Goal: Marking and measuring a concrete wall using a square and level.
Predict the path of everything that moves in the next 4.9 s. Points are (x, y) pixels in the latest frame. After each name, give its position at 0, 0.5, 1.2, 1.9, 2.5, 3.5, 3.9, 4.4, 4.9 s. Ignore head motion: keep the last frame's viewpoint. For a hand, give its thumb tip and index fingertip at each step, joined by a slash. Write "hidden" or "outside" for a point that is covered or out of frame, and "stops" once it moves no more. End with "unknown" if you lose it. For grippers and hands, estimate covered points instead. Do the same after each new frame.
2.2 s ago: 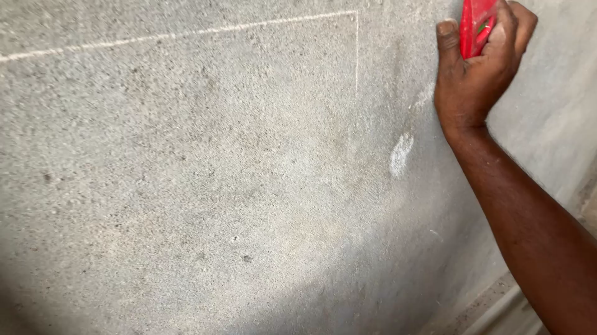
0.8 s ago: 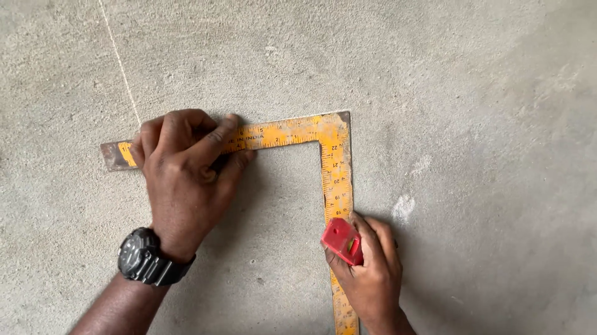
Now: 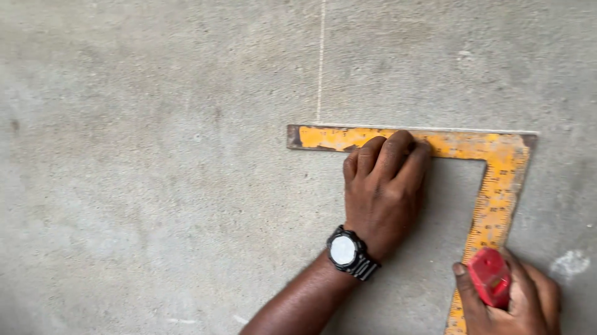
yellow metal framing square: (506, 150) (512, 150) (519, 148) (516, 152) (520, 155) (525, 141) (514, 144) (528, 160) (530, 148)
red spirit level: (491, 277) (491, 277) (504, 277) (494, 280) (503, 285) (511, 275) (566, 114) (450, 93) (447, 99)
left hand: (415, 166)/(425, 145) (425, 163)/(428, 146) (428, 163)/(436, 145) (425, 158)/(426, 133) (425, 161)/(425, 134) (496, 233)/(438, 141) (496, 231)/(433, 141) (501, 227)/(436, 136) (499, 230)/(437, 139)
right hand: (457, 270)/(496, 258) (460, 272)/(495, 260) (470, 272)/(504, 264) (461, 271)/(511, 256) (466, 277)/(517, 259) (469, 272)/(490, 267) (527, 150)/outside (414, 124)/(389, 67) (448, 90)/(429, 49)

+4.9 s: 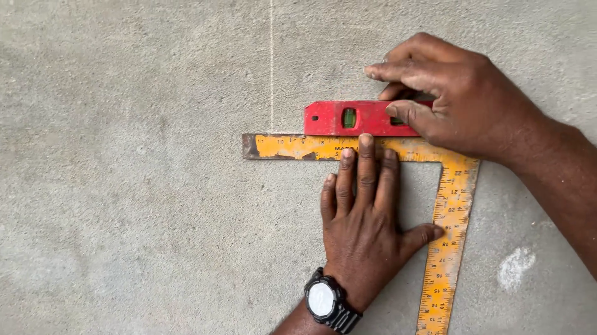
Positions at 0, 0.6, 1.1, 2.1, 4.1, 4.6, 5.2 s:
yellow metal framing square: (459, 160) (453, 164) (445, 162) (452, 166) (454, 154) (454, 173) (455, 168)
red spirit level: (390, 118) (395, 126) (381, 127) (391, 128) (396, 123) (401, 118) (400, 85)
left hand: (442, 233)/(386, 154) (438, 243)/(382, 160) (430, 238)/(373, 160) (438, 245)/(382, 162) (439, 235)/(384, 154) (446, 236)/(388, 152) (445, 235)/(388, 150)
right hand: (391, 111)/(373, 76) (413, 117)/(423, 68) (404, 312)/(465, 278) outside/(450, 320) (424, 303)/(441, 283) (419, 146)/(425, 94) (427, 88)/(423, 89)

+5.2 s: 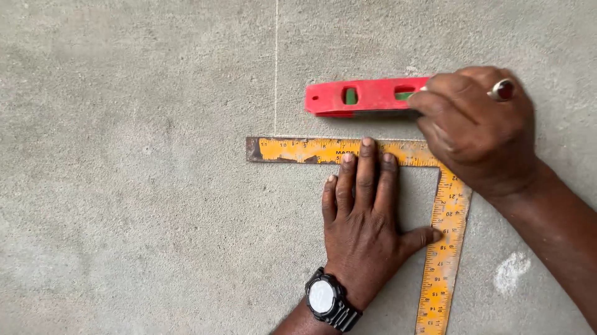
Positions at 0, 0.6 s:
red spirit level: (399, 96) (389, 120)
right hand: (424, 99)/(420, 101) (407, 144)/(408, 110)

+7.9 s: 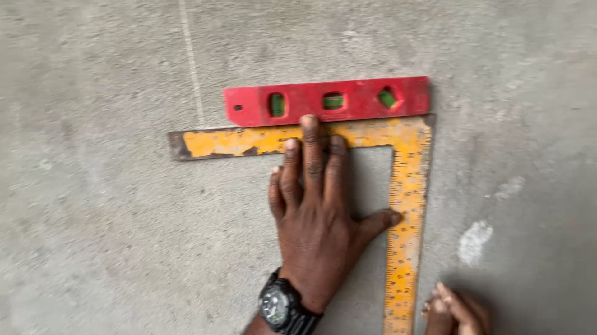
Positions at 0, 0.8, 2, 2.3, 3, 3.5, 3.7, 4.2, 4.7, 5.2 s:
yellow metal framing square: (411, 133) (419, 141) (408, 157) (408, 156) (410, 146) (410, 148) (407, 148) (406, 145) (408, 141) (410, 137)
red spirit level: (329, 100) (327, 107) hidden hidden (323, 116) (282, 130) (265, 137) (287, 132) (322, 111) (288, 123)
small white chalk piece: hidden (444, 125) (427, 237) (427, 250) (436, 134) (430, 184) (428, 203) (423, 245) (435, 127) (429, 177)
left hand: (400, 221)/(334, 142) (404, 226)/(335, 149) (394, 231)/(332, 154) (392, 230)/(333, 155) (395, 230)/(335, 155) (395, 226)/(334, 149) (395, 225)/(333, 151) (391, 226)/(335, 152) (394, 223)/(333, 151) (396, 221)/(334, 147)
right hand: (444, 298)/(457, 293) (450, 129)/(453, 123) (432, 244)/(433, 238) (431, 258)/(433, 252) (445, 139)/(446, 137) (452, 148)/(449, 145) (432, 204)/(434, 213) (427, 252)/(428, 248) (446, 129)/(445, 124) (452, 130)/(451, 137)

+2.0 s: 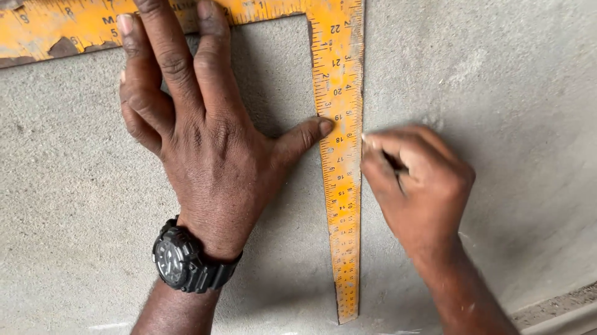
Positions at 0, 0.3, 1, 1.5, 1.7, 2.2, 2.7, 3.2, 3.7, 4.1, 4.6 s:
yellow metal framing square: (336, 9) (335, 7) outside outside outside outside outside outside outside outside outside
small white chalk piece: (365, 137) (366, 152) outside (370, 57) (367, 88) (361, 146) outside (369, 45) (363, 113) (361, 135) (359, 139)
left hand: (322, 135)/(203, 14) (320, 133)/(205, 16) (323, 134)/(208, 15) (324, 128)/(209, 6) (324, 126)/(209, 9) (320, 128)/(212, 11) (321, 123)/(206, 8) (325, 119)/(210, 0) (326, 116)/(214, 5) (322, 116)/(212, 2) (321, 120)/(216, 2)
right hand: (372, 144)/(373, 136) (370, 161)/(372, 154) outside outside (374, 89)/(375, 102) (366, 154)/(367, 149) outside outside (370, 118)/(372, 112) (366, 144)/(368, 134) (365, 144)/(371, 137)

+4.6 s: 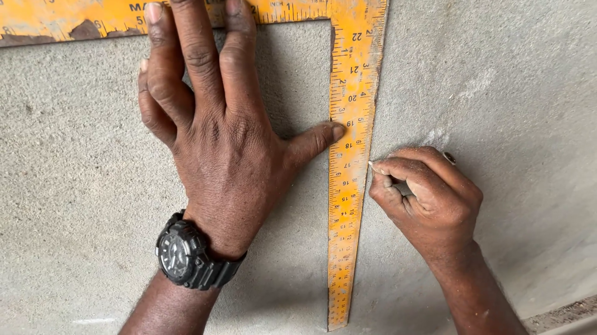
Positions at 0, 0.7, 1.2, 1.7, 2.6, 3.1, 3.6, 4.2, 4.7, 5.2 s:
yellow metal framing square: (359, 9) (358, 8) outside outside outside (311, 103) (276, 204) (343, 120) (348, 108) (350, 103)
red spirit level: hidden outside outside outside (342, 242) (393, 263) (461, 292) (468, 124) (498, 88) (511, 78)
small white chalk piece: (370, 164) (500, 170) hidden hidden hidden hidden hidden hidden hidden hidden
left hand: (333, 143)/(233, 17) (334, 143)/(237, 22) (323, 135)/(213, 11) (332, 146)/(217, 13) (203, 73)/outside unknown
right hand: (376, 169)/(384, 164) (495, 185)/(505, 168) (381, 84)/(389, 27) outside (324, 262)/(356, 251) unknown

